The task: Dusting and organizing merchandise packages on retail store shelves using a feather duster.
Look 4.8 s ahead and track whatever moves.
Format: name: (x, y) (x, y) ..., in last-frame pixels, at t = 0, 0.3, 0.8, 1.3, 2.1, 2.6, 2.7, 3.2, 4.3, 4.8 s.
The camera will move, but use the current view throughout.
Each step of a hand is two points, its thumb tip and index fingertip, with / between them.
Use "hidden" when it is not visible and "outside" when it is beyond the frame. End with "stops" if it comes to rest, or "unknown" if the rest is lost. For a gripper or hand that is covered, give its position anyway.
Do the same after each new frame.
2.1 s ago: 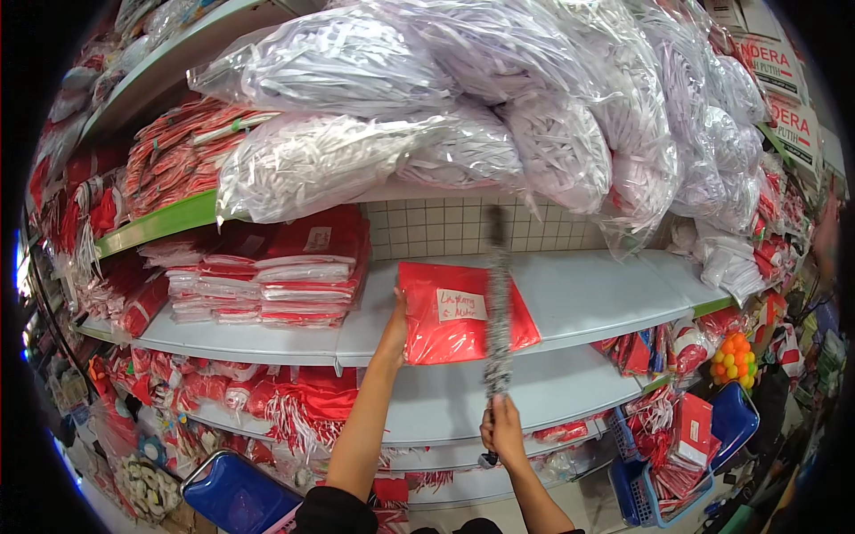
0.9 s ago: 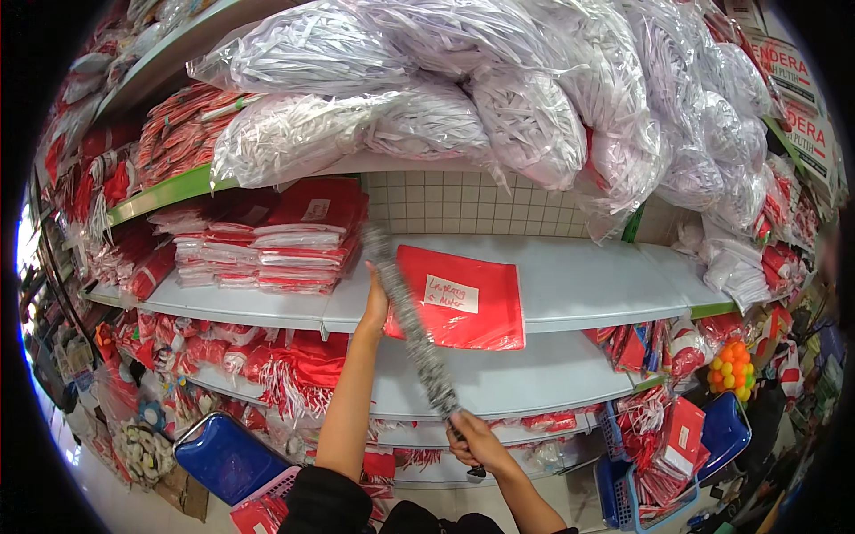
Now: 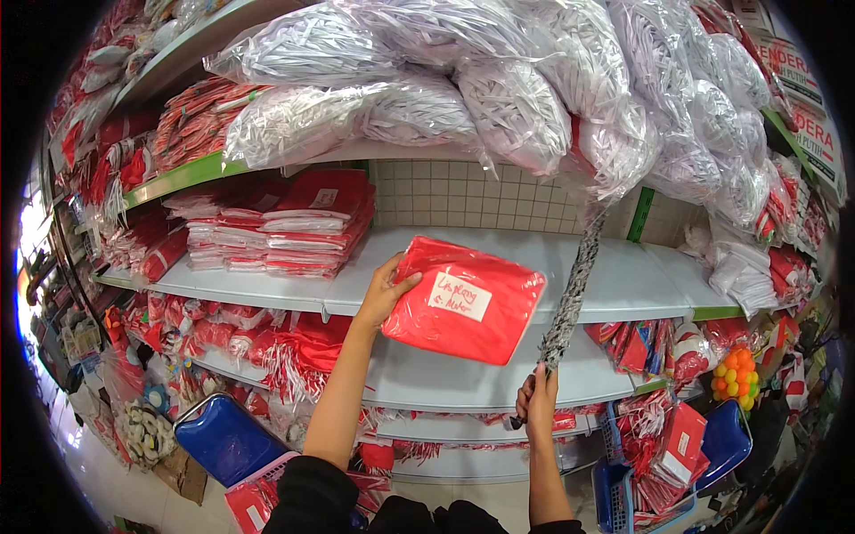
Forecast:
gray feather duster: (570, 307) (564, 282) (603, 292) (523, 303) (505, 321) (436, 343) (488, 341) (450, 344) (533, 251) (512, 267)
red flag packet with red-lettered label: (464, 300) (470, 326) (540, 373) (506, 336) (469, 303) (470, 291) (468, 292) (472, 292) (460, 303) (413, 305)
left hand: (422, 277)/(419, 255) (430, 285)/(434, 261) (446, 300)/(460, 312) (480, 292)/(485, 307) (420, 252)/(430, 251) (407, 256)/(418, 253) (406, 254)/(418, 251) (408, 253)/(422, 252) (421, 281)/(414, 263) (349, 279)/(343, 256)
right hand: (543, 366)/(533, 370) (531, 365)/(534, 353) (565, 376)/(560, 353) (502, 335)/(489, 339) (484, 392)/(484, 387) (475, 414)/(481, 404) (481, 423)/(489, 412) (478, 412)/(494, 394) (551, 304)/(565, 294) (510, 309)/(483, 299)

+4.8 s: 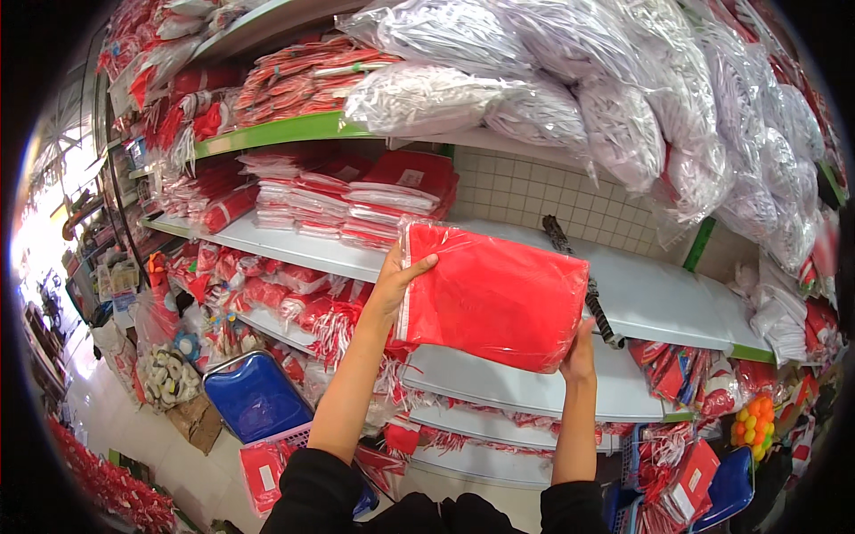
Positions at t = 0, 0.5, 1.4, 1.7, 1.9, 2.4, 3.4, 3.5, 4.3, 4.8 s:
red flag packet with red-lettered label: (492, 294) (475, 218) (406, 176) (408, 182) (407, 173) stops
red flag packet with white ties: (265, 474) (265, 474) (265, 474) (265, 474) (265, 474) (265, 474) (276, 477) (275, 482) (268, 410) (348, 405)
left hand: (435, 259)/(429, 237) (407, 213)/(394, 182) (418, 239)/(404, 217) (418, 241)/(403, 216) (410, 254)/(398, 221) (345, 444)/(333, 422) (291, 508)/(280, 508) (290, 508)/(286, 514) (265, 434)/(265, 413) (310, 381)/(336, 374)
right hand: (578, 312)/(553, 299) (510, 278)/(494, 240) (387, 200)/(388, 184) (390, 206)/(386, 188) (379, 219)/(380, 191) (362, 431)/(359, 413) (316, 500)/(322, 491) (312, 501)/(318, 490) (322, 416)/(326, 408) (407, 389)/(407, 370)

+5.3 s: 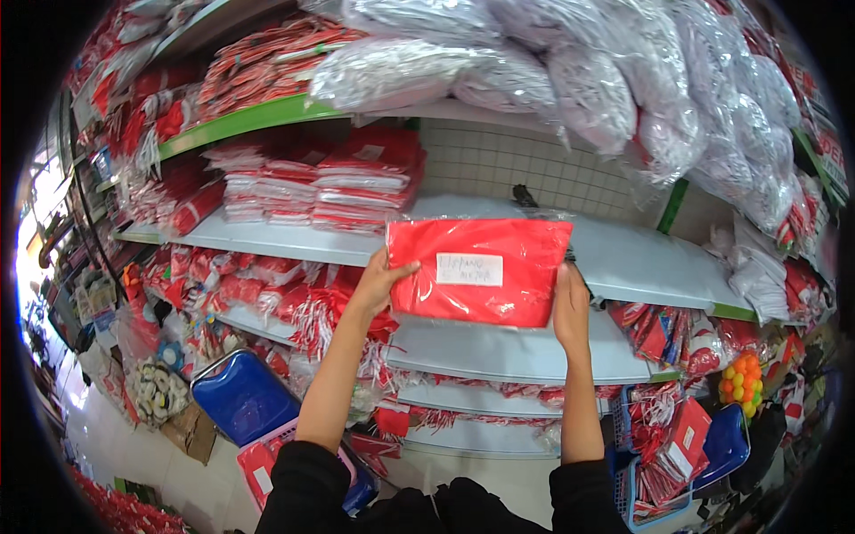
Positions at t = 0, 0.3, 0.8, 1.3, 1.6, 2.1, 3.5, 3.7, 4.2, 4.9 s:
gray feather duster: (569, 254) (536, 204) (477, 277) (576, 284) (558, 301) (479, 307) (631, 324) (593, 316) (497, 284) (541, 309)
red flag packet with white ties: (477, 271) (529, 245) (536, 244) (532, 247) (527, 249) (522, 247) (607, 239) (580, 248) (538, 253) (517, 253)
left hand: (418, 267)/(414, 244) (470, 238)/(466, 223) (472, 241)/(467, 225) (475, 242)/(468, 222) (456, 224)/(464, 220) (446, 223)/(459, 219) (539, 212)/(551, 224) (508, 196)/(531, 205) (464, 206)/(492, 215) (461, 215)/(480, 218)
right hand: (559, 269)/(554, 262) (577, 273)/(585, 259) (518, 347)/(519, 352) (544, 336)/(531, 354) (530, 360)/(521, 373) (514, 380)/(512, 382) (594, 388)/(582, 399) (568, 384)/(555, 394) (524, 361)/(528, 362) (523, 392)/(526, 393)

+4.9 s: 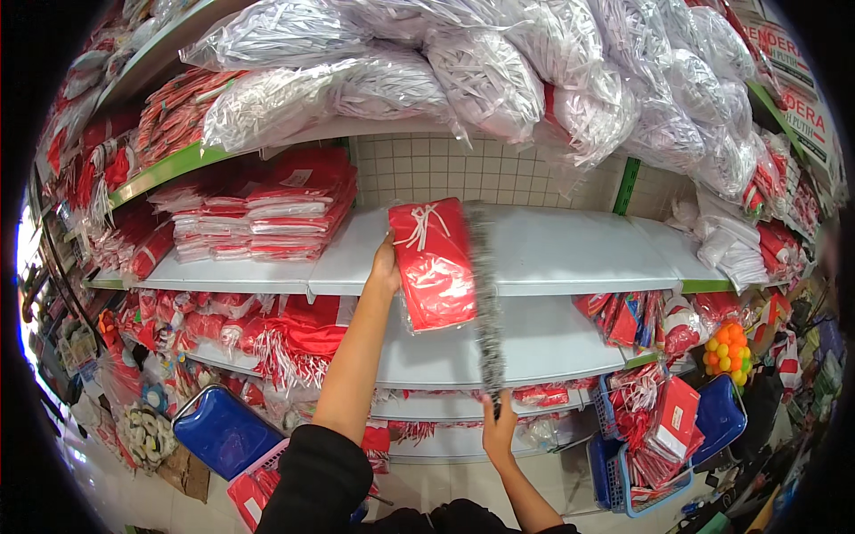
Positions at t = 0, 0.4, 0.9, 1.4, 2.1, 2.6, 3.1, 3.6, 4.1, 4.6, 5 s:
gray feather duster: (486, 314) (501, 323) (462, 308) (466, 263) (496, 243) stops
red flag packet with white ties: (434, 264) (444, 266) (436, 262) (437, 266) (426, 269) (371, 267) (311, 183) (293, 190) (289, 178) (298, 176) (298, 176)
left hand: (393, 228)/(413, 228) (394, 228)/(413, 227) (379, 229)/(400, 225) (384, 225)/(412, 227) (403, 240)/(413, 233) (326, 200)/(335, 182) (307, 239)/(300, 220) (305, 239)/(298, 239) (304, 238)/(296, 206) (296, 279)/(282, 246) (271, 443)/(250, 424)
right hand: (478, 401)/(483, 401) (485, 407)/(492, 407) (481, 391)/(489, 389) (477, 341)/(483, 340) (449, 281)/(472, 243) (403, 262)/(404, 232) (348, 174)/(351, 162) (296, 222)/(298, 205) (302, 195)/(300, 182) (295, 271)/(287, 247) (297, 442)/(287, 428)

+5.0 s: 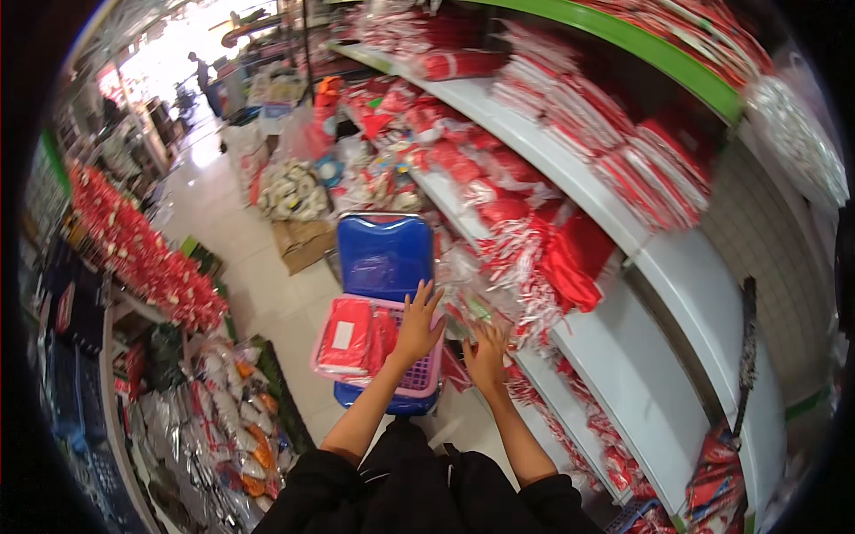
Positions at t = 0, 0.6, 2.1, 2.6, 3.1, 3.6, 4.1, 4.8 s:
gray feather duster: (747, 360) (747, 360) (747, 360) (747, 360) (747, 360) (766, 391) (747, 374) (714, 388)
red flag packet with white label: (345, 335) (352, 337) (463, 294) (639, 325) (717, 326) (738, 344) stops
left hand: (444, 319)/(441, 289) (351, 367)/(340, 355) (428, 295)/(445, 277) (538, 226)/(580, 262) (686, 272)/(686, 255) (715, 292)/(717, 275) (715, 297)/(717, 282) (702, 241)/(711, 269)
right hand: (468, 339)/(472, 321) (374, 372)/(374, 369) (531, 320)/(518, 305) (670, 380)/(680, 366) (746, 393)/(758, 388) (736, 425)/(739, 430) (695, 410)/(693, 411) (654, 433)/(651, 438)

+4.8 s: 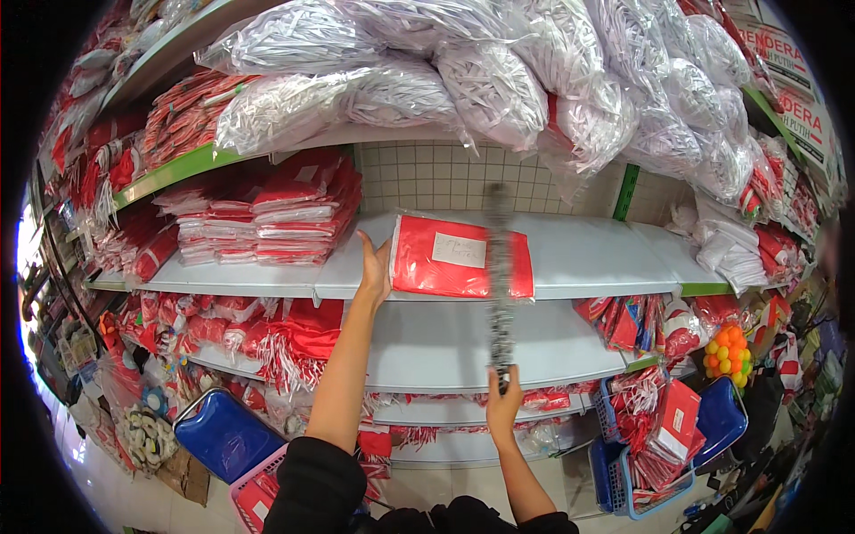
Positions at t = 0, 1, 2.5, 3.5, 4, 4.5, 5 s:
gray feather duster: (500, 294) (491, 308) (508, 312) (412, 297) (463, 304) (436, 305) (492, 243)
red flag packet with white label: (461, 258) (461, 260) (463, 251) (429, 259) (423, 261) stops
left hand: (358, 230)/(403, 232) (361, 230)/(400, 232) (434, 226)/(458, 229) (363, 229)/(402, 229) (346, 237)/(394, 232) (345, 236)/(395, 229) (391, 235)/(403, 229)
right hand: (486, 373)/(492, 376) (499, 384)/(501, 386) (497, 391)/(495, 395) (450, 365)/(461, 355) (456, 393)/(467, 385) (456, 385)/(467, 375) (508, 300)/(522, 289)

